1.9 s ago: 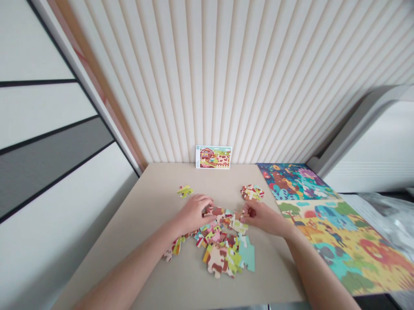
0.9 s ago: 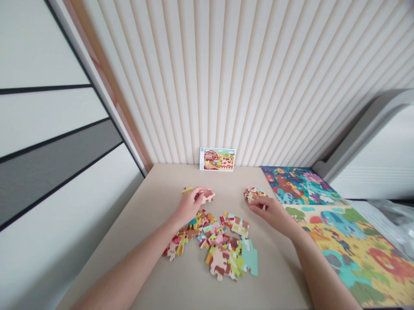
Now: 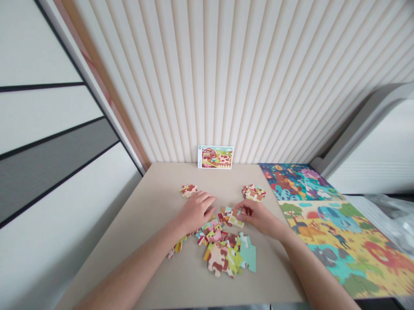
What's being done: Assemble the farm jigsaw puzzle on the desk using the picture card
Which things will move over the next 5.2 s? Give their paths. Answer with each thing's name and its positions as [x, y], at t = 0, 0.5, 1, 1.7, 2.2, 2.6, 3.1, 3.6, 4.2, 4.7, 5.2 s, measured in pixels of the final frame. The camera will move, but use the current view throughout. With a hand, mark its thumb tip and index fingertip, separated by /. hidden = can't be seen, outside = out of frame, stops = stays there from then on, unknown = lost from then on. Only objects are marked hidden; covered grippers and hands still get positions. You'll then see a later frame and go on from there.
light blue sky puzzle piece: [248, 255] [248, 255] [248, 255] [248, 255] [248, 255] [249, 257] [237, 208] [237, 193] [240, 199] stops
light blue and green puzzle piece: hidden hidden hidden hidden hidden hidden hidden [221, 203] [237, 199] hidden hidden
green fence edge puzzle piece: [235, 218] [255, 195] [253, 192] hidden hidden hidden hidden hidden hidden hidden hidden
blue piece with red roof stripe: hidden [230, 215] [237, 205] hidden hidden hidden hidden hidden hidden hidden hidden
red barn puzzle piece: hidden hidden [228, 216] [229, 216] [245, 202] [245, 201] hidden hidden hidden hidden hidden
green spotted puzzle piece: hidden hidden hidden hidden hidden hidden [234, 232] [234, 232] [234, 232] [232, 230] [234, 206]
left hand: [215, 208]/[219, 202] [220, 217]/[223, 211] [222, 220]/[223, 212] [220, 218]/[221, 214] [227, 256]/[232, 233] [227, 264]/[222, 253] [224, 219]/[222, 217] [217, 201]/[216, 198] [220, 208]/[221, 203] [220, 233]/[221, 218] [218, 205]/[217, 206]
right hand: [239, 216]/[236, 214] [255, 195]/[256, 184] [238, 204]/[236, 204] [230, 226]/[231, 209] [245, 217]/[245, 211] [250, 250]/[247, 236] [244, 204]/[247, 202] [246, 195]/[247, 192] [246, 196]/[245, 191] [238, 239]/[229, 221] [239, 207]/[241, 205]

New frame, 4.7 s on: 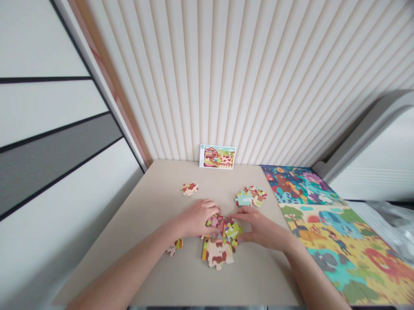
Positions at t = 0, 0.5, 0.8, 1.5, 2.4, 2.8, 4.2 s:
brown corner piece with pink pig: [214, 223] [214, 223] [214, 223] [214, 223] [213, 202] [219, 209] [243, 203]
green spotted puzzle piece: [233, 231] [236, 206] [226, 209] [189, 189] stops
cream cow-patch puzzle piece: [219, 253] [219, 253] [219, 253] [221, 249] [229, 229] [225, 225] [216, 197]
left hand: [220, 233]/[222, 218] [219, 205]/[218, 206] [223, 212]/[220, 207] [213, 216]/[217, 205] [210, 196]/[208, 193] [223, 212]/[220, 202] [215, 197]/[214, 193]
right hand: [238, 240]/[230, 221] [240, 208]/[242, 206] [229, 211]/[232, 209] [221, 240]/[215, 216] [232, 223]/[235, 222] [228, 216]/[226, 215] [230, 246]/[224, 232]

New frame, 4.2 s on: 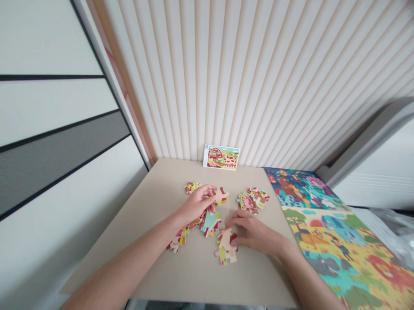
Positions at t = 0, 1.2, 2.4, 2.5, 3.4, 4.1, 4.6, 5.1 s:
green and cream puzzle piece: [226, 254] [226, 254] [226, 249] [228, 250] [258, 203] hidden hidden hidden
left hand: [218, 197]/[218, 192] [227, 212]/[222, 216] [212, 226]/[214, 215] [212, 224]/[214, 212] [209, 232]/[214, 216] [191, 191]/[194, 185] [202, 199]/[208, 196] [192, 212]/[195, 202]
right hand: [232, 245]/[226, 231] [233, 215]/[239, 221] [230, 255]/[225, 243] [231, 257]/[226, 243] [256, 199]/[257, 188] [242, 208]/[238, 204] [240, 213]/[235, 200] [237, 216]/[232, 202]

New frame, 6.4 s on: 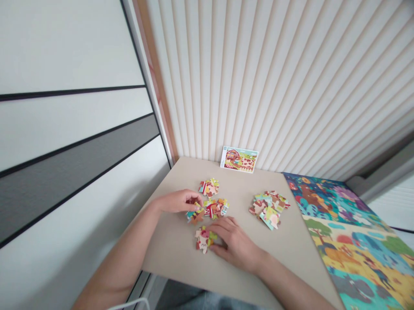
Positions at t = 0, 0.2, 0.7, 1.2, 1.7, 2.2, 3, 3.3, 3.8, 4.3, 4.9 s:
lime and brown puzzle piece: hidden [211, 236] [211, 236] [213, 241] [217, 238] [217, 238] [219, 242] hidden hidden hidden hidden
left hand: [202, 210]/[204, 208] [205, 195]/[208, 193] [223, 213]/[226, 209] [209, 198]/[210, 203] [209, 214]/[213, 207] [209, 199]/[204, 200] [212, 196]/[214, 191] [213, 190]/[216, 185] [203, 185]/[205, 177] [239, 231]/[245, 203] [238, 210]/[245, 189]
right hand: [213, 249]/[206, 232] [222, 238]/[214, 222] [226, 217]/[226, 212] [215, 253]/[211, 241] [227, 225]/[225, 220] [224, 235]/[221, 214] [218, 255]/[213, 228] [214, 229]/[212, 206] [208, 212]/[208, 193] [261, 202]/[263, 193] [251, 208]/[253, 195]

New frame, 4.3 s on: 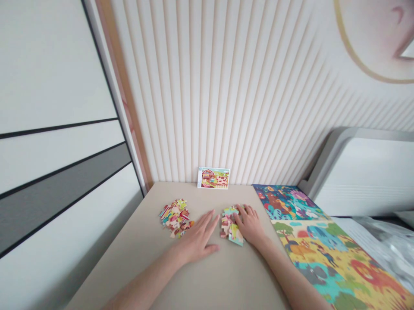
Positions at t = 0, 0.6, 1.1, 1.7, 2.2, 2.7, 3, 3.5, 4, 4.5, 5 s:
left hand: [218, 250]/[221, 219] [216, 228]/[220, 205] [216, 222]/[219, 209] [211, 222]/[224, 212] [215, 228]/[221, 227] [216, 223]/[216, 206] [216, 220]/[225, 209] [221, 219]/[221, 209] [204, 204]/[208, 200] [211, 209]/[210, 206] [214, 212]/[216, 212]
right hand: [236, 215]/[237, 206] [227, 223]/[228, 210] [236, 218]/[235, 202] [235, 224]/[234, 205] [246, 212]/[247, 203] [242, 214]/[239, 207] [225, 230]/[220, 215] [228, 228]/[225, 230] [223, 223]/[222, 222] [221, 227]/[217, 221] [234, 213]/[232, 216]

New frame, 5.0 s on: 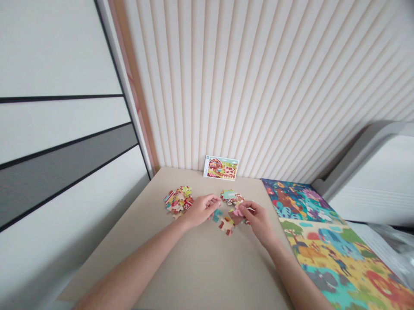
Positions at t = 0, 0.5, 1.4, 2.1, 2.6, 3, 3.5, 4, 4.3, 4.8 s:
brown corner piece with pink pig: [237, 214] [226, 242] [227, 246] [218, 257] [219, 257] [217, 260] [213, 260] stops
teal-backed puzzle piece: [218, 215] [218, 215] [218, 215] [218, 215] [218, 215] [218, 215] [218, 215] [214, 212] [212, 205] [213, 207]
brown fence puzzle piece: [226, 226] [226, 226] [226, 226] [226, 227] [226, 224] [226, 217] [225, 214] stops
left hand: [220, 204]/[222, 204] [218, 199]/[221, 199] [214, 201]/[218, 203] [212, 199]/[215, 201] [216, 266]/[217, 250] [208, 272]/[216, 247] [211, 276]/[218, 253] [212, 216]/[213, 212] [212, 202]/[210, 200] [210, 218]/[218, 213]
right hand: [241, 206]/[239, 210] [225, 229]/[220, 221] [224, 245]/[223, 240] [231, 223]/[230, 230] [231, 233]/[226, 226] [233, 225]/[225, 221] [233, 221]/[225, 216] [229, 228]/[222, 225] [233, 221]/[227, 219] [263, 202]/[259, 197]

